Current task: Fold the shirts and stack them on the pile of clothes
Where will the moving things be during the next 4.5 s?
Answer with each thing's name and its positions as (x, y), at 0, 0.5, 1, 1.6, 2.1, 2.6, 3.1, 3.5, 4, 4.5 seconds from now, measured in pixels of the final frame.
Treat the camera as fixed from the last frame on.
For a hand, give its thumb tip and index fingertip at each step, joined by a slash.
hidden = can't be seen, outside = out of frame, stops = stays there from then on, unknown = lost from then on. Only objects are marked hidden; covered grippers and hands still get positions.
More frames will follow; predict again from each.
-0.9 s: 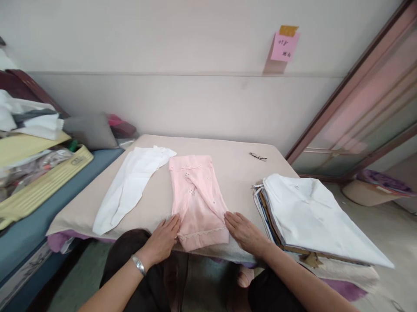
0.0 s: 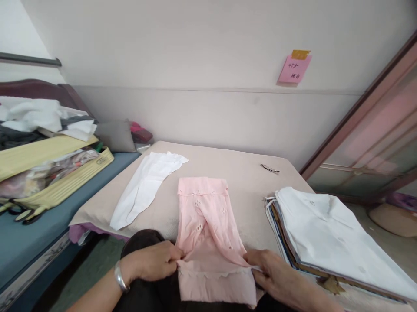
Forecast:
pink embroidered blouse: (210, 238) (206, 199) (206, 201) (207, 200) (204, 198) (205, 197) (204, 200) stops
left hand: (176, 263)/(180, 271) (187, 178)/(183, 185) (189, 181)/(187, 181) (184, 177)/(181, 182) (189, 190)/(185, 195) (189, 202)/(190, 202) (183, 206)/(184, 207) (178, 204)/(173, 207) (179, 192)/(179, 190) (183, 186)/(182, 186)
right hand: (253, 265)/(248, 271) (222, 182)/(225, 189) (219, 180)/(220, 179) (219, 176)/(223, 180) (228, 196)/(230, 202) (228, 196)/(230, 203) (225, 203)/(227, 210) (227, 214)/(230, 214) (226, 202)/(231, 207) (228, 196)/(232, 201)

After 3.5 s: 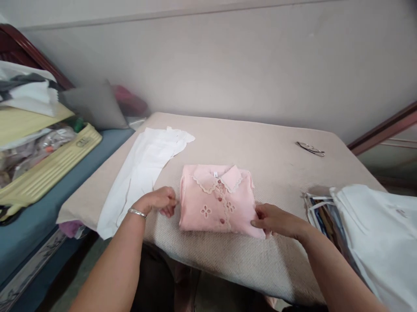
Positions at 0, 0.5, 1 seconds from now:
left hand: (181, 204)/(175, 209) (182, 185)/(182, 184) (187, 178)/(185, 177)
right hand: (252, 224)/(257, 222) (248, 202)/(257, 210) (253, 192)/(258, 200)

